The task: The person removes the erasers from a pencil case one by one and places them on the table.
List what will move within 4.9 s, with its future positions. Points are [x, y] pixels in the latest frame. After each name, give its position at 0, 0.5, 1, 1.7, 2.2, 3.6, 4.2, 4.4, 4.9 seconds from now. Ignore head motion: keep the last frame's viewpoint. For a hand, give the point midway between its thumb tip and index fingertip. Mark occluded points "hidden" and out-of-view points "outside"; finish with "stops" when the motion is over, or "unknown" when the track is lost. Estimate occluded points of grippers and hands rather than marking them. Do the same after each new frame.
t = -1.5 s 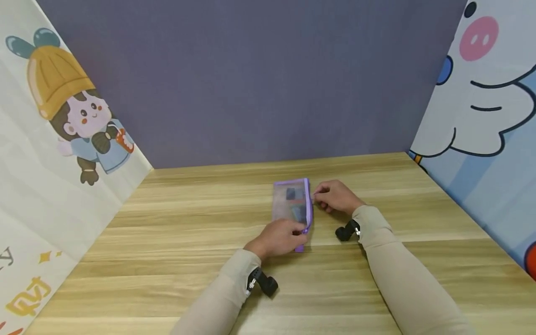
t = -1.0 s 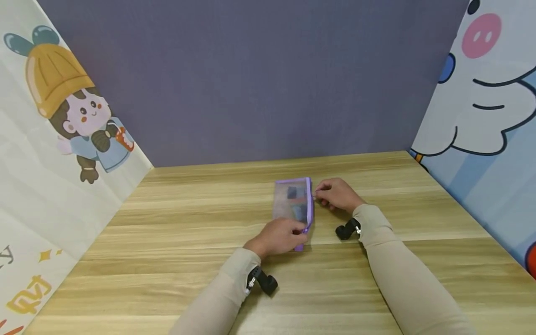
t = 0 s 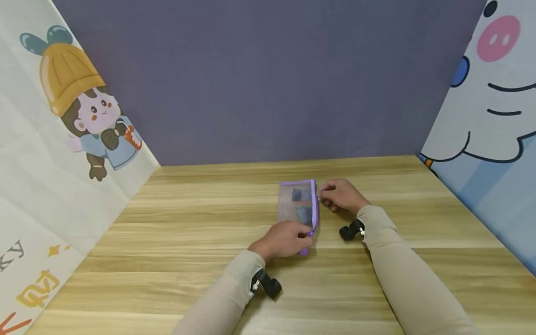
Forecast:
right hand: [323, 195] [323, 194] [321, 191] [322, 189] [321, 188] [320, 183] stops

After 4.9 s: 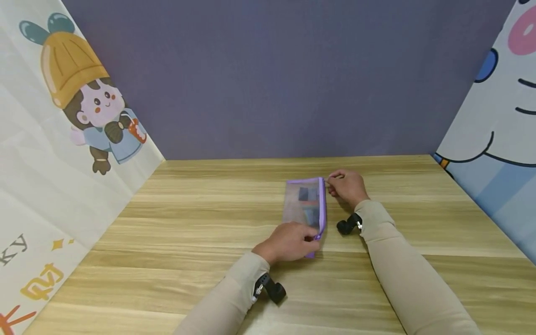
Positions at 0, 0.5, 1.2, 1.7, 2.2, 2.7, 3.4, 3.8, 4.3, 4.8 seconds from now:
left hand: [314, 247] [314, 247] [314, 247] [315, 246] [316, 247] [320, 245] [319, 253] [317, 251] [315, 243] [316, 225]
right hand: [331, 180] [332, 177] [333, 177] [333, 178] [333, 180] [336, 180] [337, 189] [337, 197] [338, 201] [339, 204]

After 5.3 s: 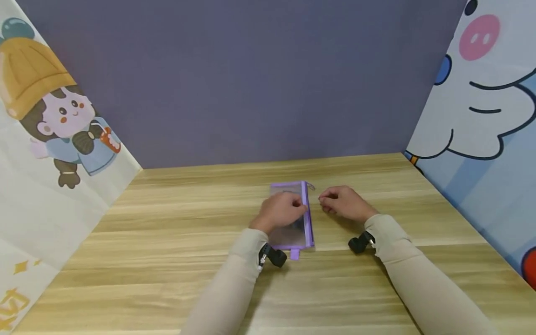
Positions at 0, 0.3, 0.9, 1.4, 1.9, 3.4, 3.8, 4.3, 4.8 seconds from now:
left hand: [306, 211] [310, 213] [311, 213] [313, 203] [310, 202] [304, 202] [302, 201] [298, 199] [295, 201]
right hand: [323, 201] [324, 202] [322, 203] [322, 203] [322, 204] [321, 204] [313, 207] stops

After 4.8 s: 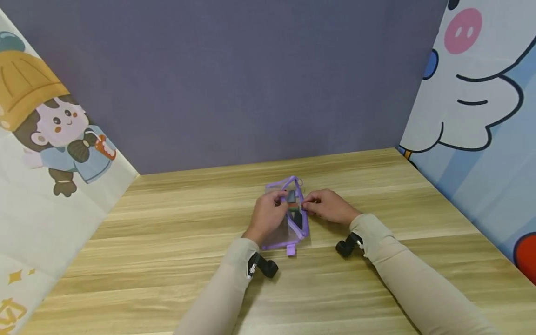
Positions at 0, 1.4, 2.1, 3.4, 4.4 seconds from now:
left hand: [290, 199] [279, 207] stops

